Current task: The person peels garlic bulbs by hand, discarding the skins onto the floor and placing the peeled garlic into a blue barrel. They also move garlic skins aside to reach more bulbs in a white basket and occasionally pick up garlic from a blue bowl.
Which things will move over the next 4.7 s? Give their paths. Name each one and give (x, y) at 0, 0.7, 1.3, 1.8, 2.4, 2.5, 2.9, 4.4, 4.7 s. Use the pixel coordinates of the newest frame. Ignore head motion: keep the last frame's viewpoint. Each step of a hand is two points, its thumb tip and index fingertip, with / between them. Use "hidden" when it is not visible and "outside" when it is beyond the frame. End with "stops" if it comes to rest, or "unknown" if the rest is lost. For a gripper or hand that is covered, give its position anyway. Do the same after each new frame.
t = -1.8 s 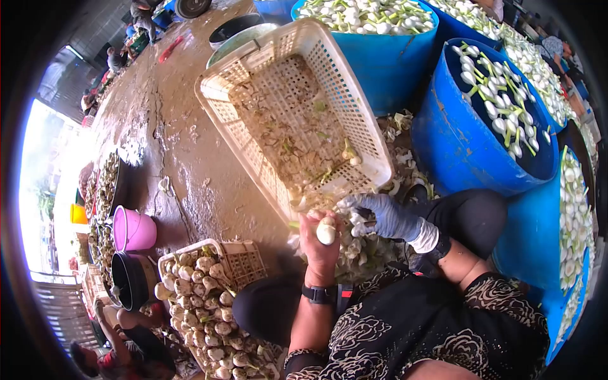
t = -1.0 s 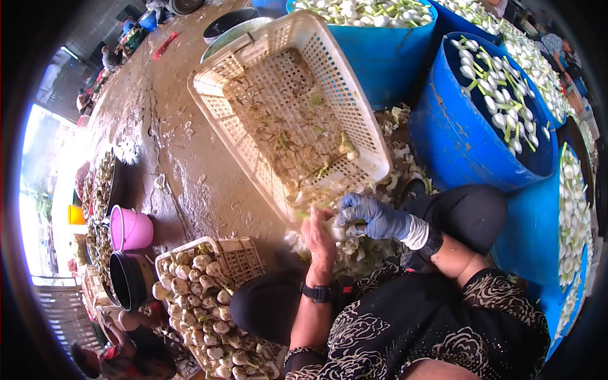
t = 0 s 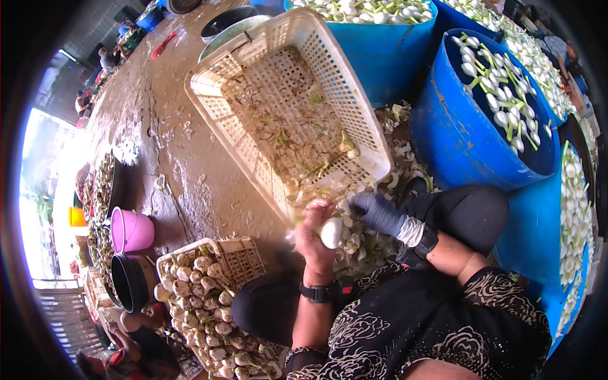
large garlic bulb with green stem: (346, 144) (346, 144) (346, 144) (330, 164) (302, 197) (309, 205) (325, 211) (339, 222) (336, 218)
left hand: (309, 216)/(322, 207) (332, 214)/(354, 226) (323, 203)/(336, 206) (317, 196)/(324, 198) (283, 203)/(297, 194) (295, 208)/(301, 199) (341, 219)/(315, 206) (348, 230)/(336, 208) (351, 225)/(332, 208)
right hand: (352, 213)/(350, 208) (362, 219)/(352, 213) (326, 127)/(334, 132) (347, 151)/(344, 148) (311, 199)/(297, 181) (321, 201)/(309, 187) (323, 200)/(327, 195) (361, 172)/(366, 166) (361, 211)/(355, 200)

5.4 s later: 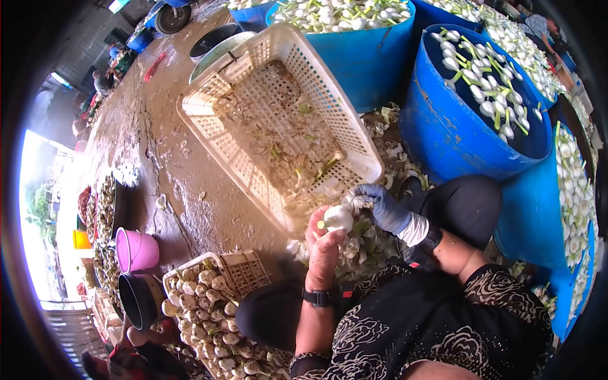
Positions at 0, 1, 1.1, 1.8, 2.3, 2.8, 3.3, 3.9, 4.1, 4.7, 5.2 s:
large garlic bulb with green stem: (337, 219) (326, 228) (325, 234) (328, 233) hidden hidden hidden hidden hidden hidden hidden
small garlic bulb with green stem: (338, 156) (338, 156) (338, 156) (338, 156) (338, 156) (327, 168) (309, 187) (319, 215) (318, 218) (319, 219) (321, 212)
left hand: (341, 230)/(330, 207) (302, 221)/(315, 217) (303, 221)/(316, 219) (313, 217)/(317, 212) (291, 216)/(300, 210) (292, 209)/(300, 207) (302, 208)/(303, 206) (326, 219)/(313, 211) (321, 222)/(313, 213) (326, 218)/(317, 205) (324, 219)/(314, 204)
right hand: (354, 201)/(352, 201) (338, 249)/(341, 216) (338, 242)/(338, 221) (345, 229)/(333, 219) (301, 93)/(302, 104) (331, 159)/(330, 152) (303, 170)/(302, 167) (311, 205)/(325, 205) (315, 208)/(324, 208) (328, 213)/(326, 207) (324, 197)/(323, 195)

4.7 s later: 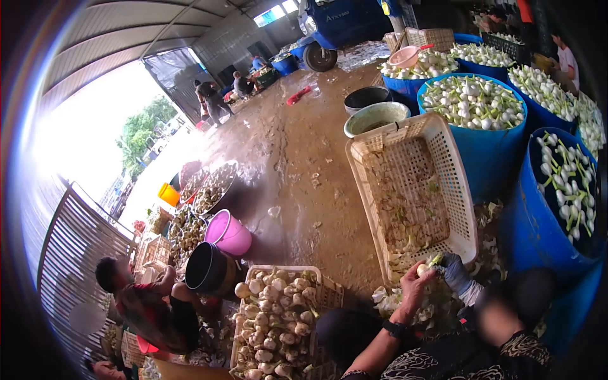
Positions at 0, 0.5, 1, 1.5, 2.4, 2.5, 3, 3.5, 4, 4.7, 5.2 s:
small garlic bulb with green stem: (425, 270) (428, 265) (422, 265) (421, 271) (432, 286) (424, 287) (423, 296) (435, 298) hidden hidden hidden
left hand: (431, 269)/(426, 260) (430, 269)/(426, 257) (428, 268)/(423, 255) (421, 276)/(422, 265) (424, 284)/(430, 269) (415, 281)/(425, 268) (408, 269)/(427, 281) (420, 270)/(440, 281) (424, 265)/(430, 273) (483, 178)/(480, 181) (497, 122)/(485, 101)
right hand: (433, 267)/(433, 263) (434, 255)/(433, 254) (435, 266)/(432, 262) (440, 257)/(436, 255) (455, 263)/(456, 264) (461, 265)/(459, 269) (455, 277)/(451, 263) (445, 288)/(441, 277) (479, 185)/(476, 189) (562, 225)/(567, 209) (568, 218)/(572, 209)

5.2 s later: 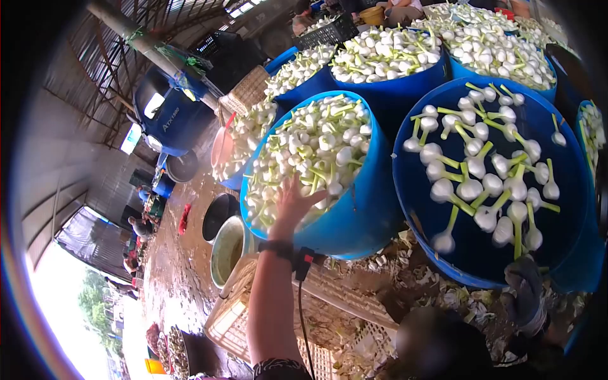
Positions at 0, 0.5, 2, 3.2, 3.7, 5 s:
white perforated plastic basket: (299, 323) (299, 323) (287, 330) (309, 329) stops
pile of garlic skins: outside outside outside outside (388, 362) outside
left hand: (326, 195)/(298, 173) (326, 201)/(319, 190) (259, 379)/(255, 377) (338, 374)/(341, 374) (366, 376)/(362, 373) (289, 361)/(277, 356)
right hand: (508, 291)/(513, 277) (503, 286)/(507, 276) (354, 327)/(350, 319) (415, 310)/(411, 290) (404, 325)/(417, 307) (321, 340)/(317, 327)

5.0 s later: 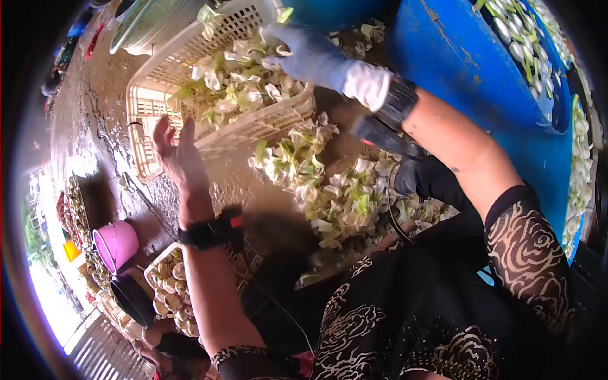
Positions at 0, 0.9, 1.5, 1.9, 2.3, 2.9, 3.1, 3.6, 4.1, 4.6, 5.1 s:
white perforated plastic basket: (219, 95) (219, 95) (219, 95) (219, 95) (219, 95) (219, 95) (219, 95) (219, 95) (219, 95) (233, 94) (244, 81)
pile of garlic skins: (328, 185) (314, 169) (298, 151) (304, 164) (196, 73) (252, 85) (252, 85) (252, 85) (252, 85) (244, 82) hidden
loose white and green garlic skins: hidden hidden hidden hidden hidden (381, 174) (381, 174) (381, 174) (381, 174) (381, 174) (432, 209)
left hand: (195, 120)/(175, 116) (318, 188)/(320, 183) (272, 154)/(256, 153) (297, 158)/(292, 151) (186, 99)/(172, 78) (346, 234)/(343, 231) (368, 251)/(368, 261) (365, 252)/(366, 265) (371, 194)/(365, 190) (352, 179)/(348, 176) (266, 163)/(272, 153)
right hand: (264, 67)/(265, 42) (344, 194)/(345, 193) (320, 153)/(323, 114) (315, 167)/(304, 163) (215, 91)/(199, 58) (411, 105)/(400, 94) (463, 96)/(450, 87) (405, 168)/(402, 169) unknown

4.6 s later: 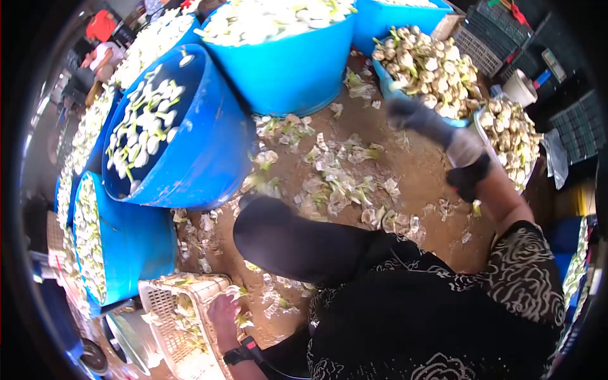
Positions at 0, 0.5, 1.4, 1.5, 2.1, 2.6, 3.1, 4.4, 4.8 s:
white perforated plastic basket: (190, 328) (191, 317) (199, 237) (199, 237) (199, 237) (199, 237) (199, 237) (181, 318) (189, 319)
loose white and green garlic skins: (333, 180) (328, 180) (266, 184) (269, 178) (266, 175) (266, 175) (269, 183) (262, 244) (262, 244)
left hand: (221, 299)/(225, 296) (228, 329)/(225, 323) (181, 157)/(163, 145) (185, 154)/(164, 140) (182, 157)/(165, 146) (182, 159)/(166, 144) (182, 158)/(167, 142) (196, 291)/(196, 299) (202, 297)/(202, 302)
right hand: (394, 125)/(384, 111) (353, 174)/(374, 174) (278, 179)/(282, 163) (289, 155)/(292, 146) (315, 112)/(328, 101) (261, 131)/(256, 119) (268, 149)/(269, 139) (182, 234)/(176, 220) (190, 249)/(182, 239)

